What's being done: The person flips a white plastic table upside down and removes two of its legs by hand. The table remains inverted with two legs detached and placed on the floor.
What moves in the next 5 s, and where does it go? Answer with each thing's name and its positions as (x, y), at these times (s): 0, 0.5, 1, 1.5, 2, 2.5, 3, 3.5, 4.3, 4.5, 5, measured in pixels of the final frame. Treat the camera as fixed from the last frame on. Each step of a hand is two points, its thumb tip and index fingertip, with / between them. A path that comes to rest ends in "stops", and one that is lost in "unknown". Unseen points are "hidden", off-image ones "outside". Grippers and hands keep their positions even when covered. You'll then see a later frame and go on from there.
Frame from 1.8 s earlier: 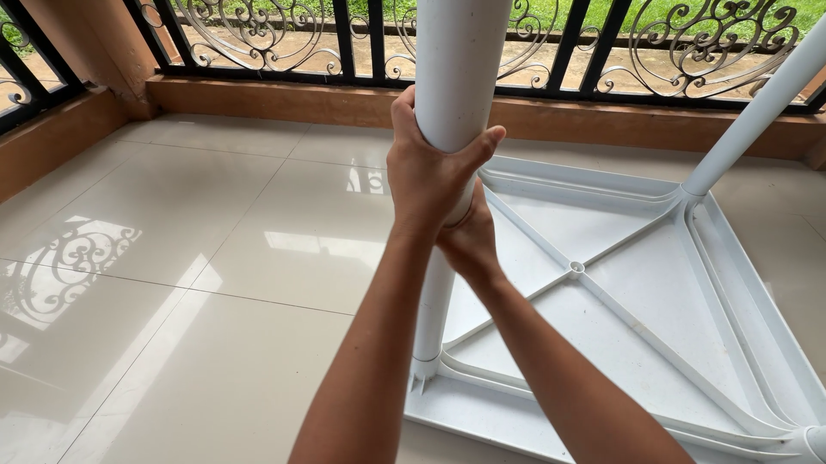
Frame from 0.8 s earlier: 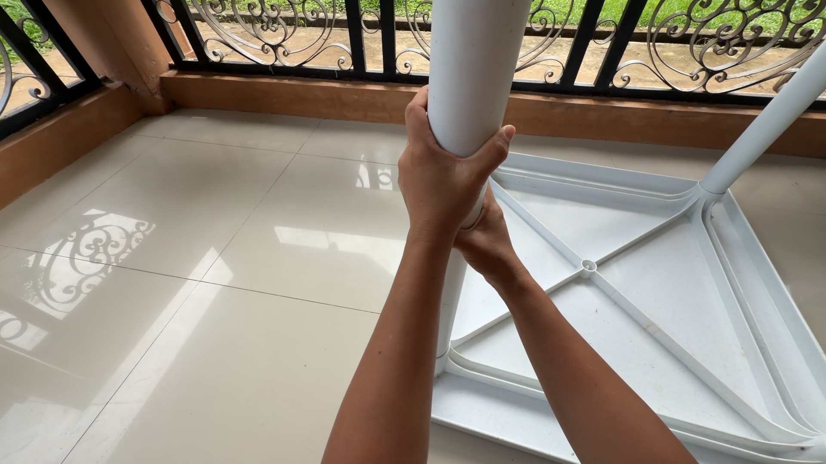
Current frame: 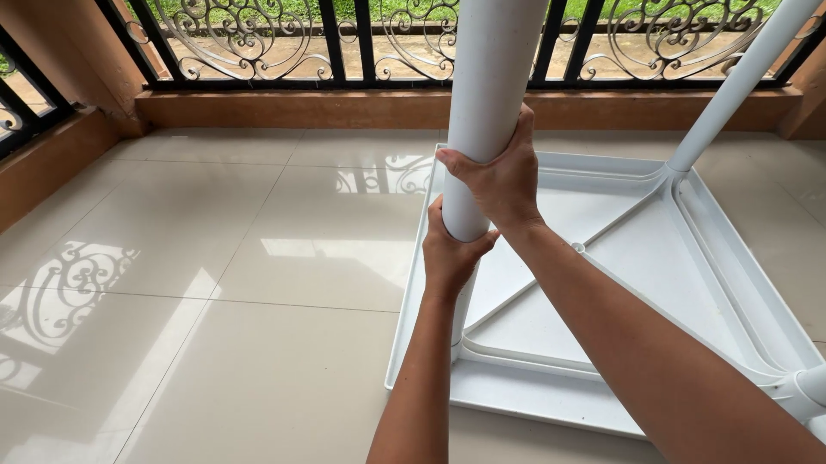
white plastic table leg: (475, 168) (474, 170) (461, 163) (465, 173) (468, 175) (480, 182) (476, 184) (476, 184) (470, 175) (482, 167) (491, 163)
left hand: (499, 229)/(453, 192) (508, 213)/(451, 184) (494, 210)/(435, 183) (502, 213)/(426, 169) (496, 210)/(447, 185) (514, 229)/(457, 194) (500, 230)/(460, 193) (504, 217)/(450, 192) (508, 171)/(446, 112) (539, 77)/(468, 18) (554, 72)/(523, 60)
right hand: (439, 147)/(498, 102) (442, 128)/(510, 81) (427, 130)/(494, 75) (434, 120)/(491, 78) (442, 124)/(487, 84) (456, 146)/(489, 106) (448, 143)/(493, 107) (471, 161)/(474, 121) (476, 234)/(470, 187) (448, 225)/(474, 175) (444, 205)/(486, 168)

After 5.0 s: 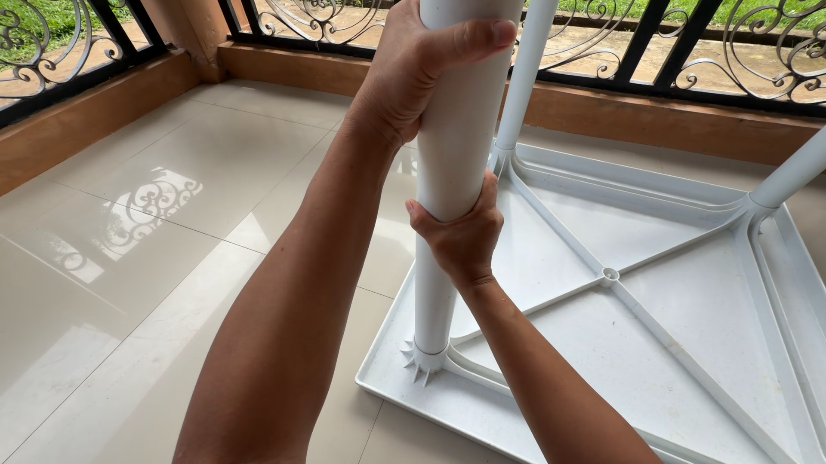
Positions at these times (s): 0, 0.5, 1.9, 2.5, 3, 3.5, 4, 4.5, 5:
white plastic table leg: (453, 161) (447, 175) (450, 179) (449, 180) (450, 177) (446, 179) (458, 187) (463, 184) (482, 200)
left hand: (502, 50)/(495, 36) (523, 35)/(490, 14) (493, 106)/(474, 38) (507, 88)/(438, 41) (486, 129)/(464, 82) (498, 131)/(439, 85) (451, 217)/(444, 175) (488, 279)/(455, 213) (499, 277)/(460, 230)
right hand: (410, 202)/(462, 166) (419, 211)/(436, 165) (406, 213)/(472, 180) (409, 230)/(439, 175) (406, 217)/(463, 180) (407, 233)/(453, 186) (477, 191)/(499, 134) (424, 12)/(454, 9) (447, 28)/(468, 14)

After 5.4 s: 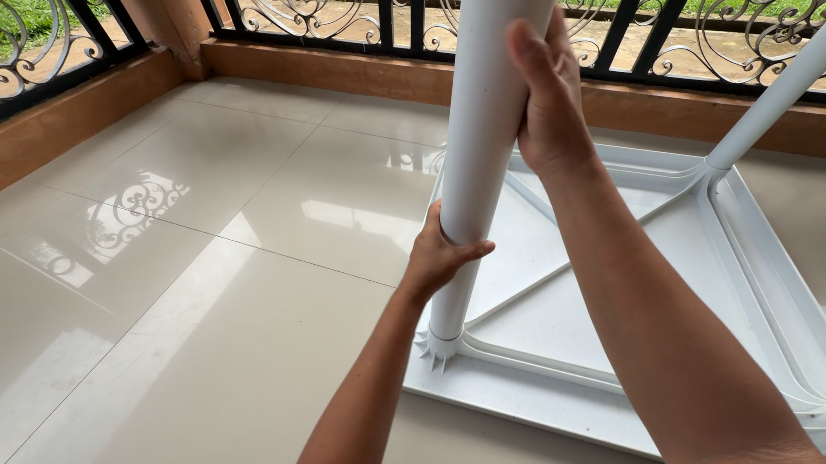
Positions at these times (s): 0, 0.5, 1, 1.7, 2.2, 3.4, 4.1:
white plastic table leg: (478, 161) (484, 158) (443, 126) (426, 100) (417, 77) (434, 33) (439, 25)
left hand: (492, 242)/(449, 195) (571, 46)/outside outside outside outside outside outside
right hand: (508, 43)/(508, 4) (457, 214)/(465, 184) (409, 160)/(430, 135) (395, 143)/(423, 109) (389, 136)/(415, 114) (393, 118)/(448, 88) (396, 123)/(442, 96)

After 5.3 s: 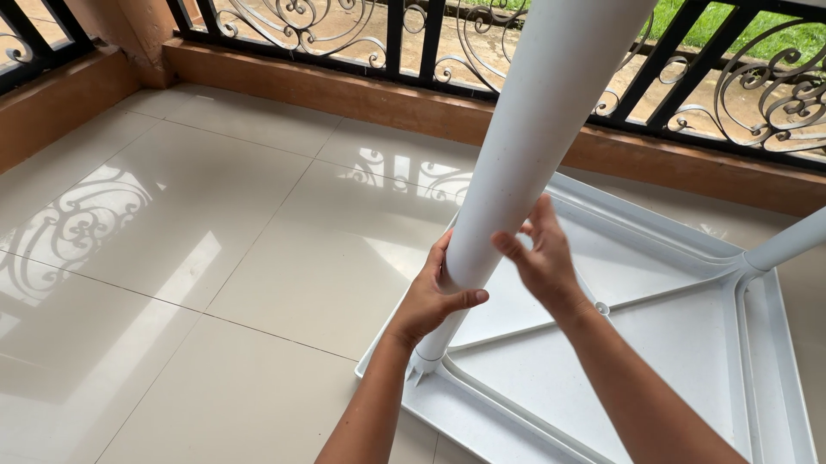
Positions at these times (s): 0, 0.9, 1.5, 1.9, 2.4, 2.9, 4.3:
white plastic table leg: (506, 187) (509, 180) (520, 176) (516, 205) (517, 213) (514, 223) (508, 206)
left hand: (487, 295)/(456, 229) (509, 277)/(482, 176) (521, 260)/(489, 217) (529, 258)/(476, 182) (597, 150)/(580, 80) (589, 160)/(580, 117) (519, 301)/(494, 205)
right hand: (494, 237)/(506, 188) (496, 38)/(596, 7) (517, 62)/(591, 9) (597, 122)/(580, 78) (479, 253)/(489, 210) (474, 237)/(511, 213) (481, 148)/(560, 125)

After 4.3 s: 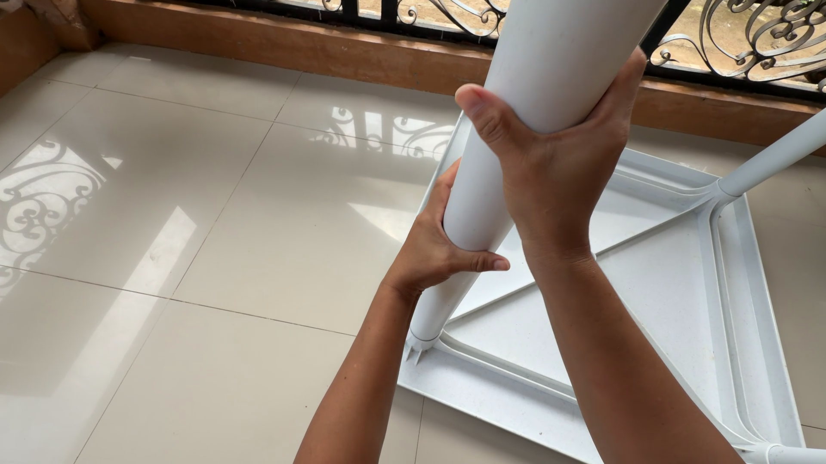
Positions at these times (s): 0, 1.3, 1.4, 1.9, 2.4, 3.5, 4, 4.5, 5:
white plastic table leg: (497, 168) (503, 187) (502, 182) (512, 166) (520, 166) (500, 184) (502, 189) (474, 157) (730, 395)
left hand: (510, 269)/(478, 166) (519, 232)/(477, 186) (518, 234)/(475, 189) (596, 172)/(481, 48) (590, 147)/(534, 64) (554, 186)/(519, 123) (566, 150)/(492, 21) (471, 86)/outside outside
right hand: (466, 99)/(560, 65) (479, 94)/(553, 51) (479, 103)/(555, 59) (475, 268)/(482, 192) (450, 247)/(483, 206) (436, 259)/(481, 226) (435, 252)/(480, 224) (815, 445)/outside outside

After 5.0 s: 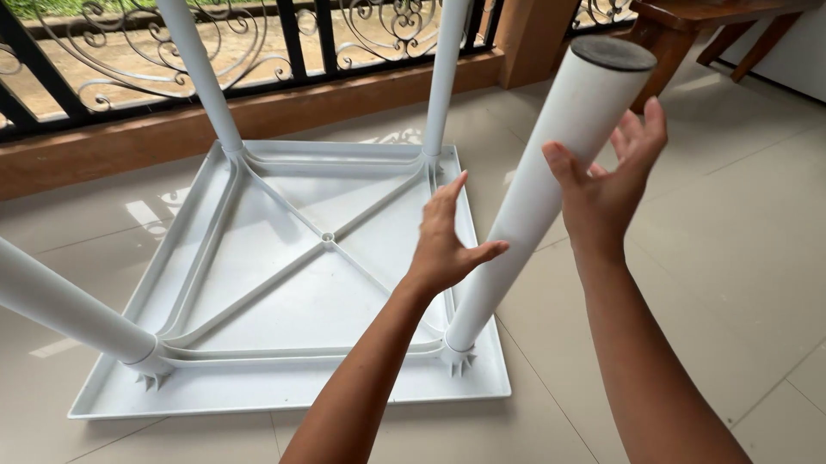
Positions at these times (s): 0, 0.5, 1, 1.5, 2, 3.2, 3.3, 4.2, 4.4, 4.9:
white plastic table leg: (536, 200) (530, 197) (539, 195) (527, 184) (536, 190) (540, 185) stops
left hand: (504, 249)/(461, 174) (549, 240)/(523, 188) (555, 218)/(505, 187) (550, 220)/(506, 175) (563, 192)/(524, 138) (563, 190)/(515, 152) (554, 203)/(515, 144) (566, 195)/(511, 154) (571, 211)/(521, 155) (577, 202)/(521, 154)
right hand: (548, 147)/(653, 105) (522, 118)/(580, 100) (557, 154)/(547, 115) (511, 144)/(557, 110) (509, 122)/(580, 102) (543, 136)/(568, 85) (542, 136)/(564, 81) (567, 127)/(549, 85) (515, 127)/(597, 86) (541, 124)/(584, 74)

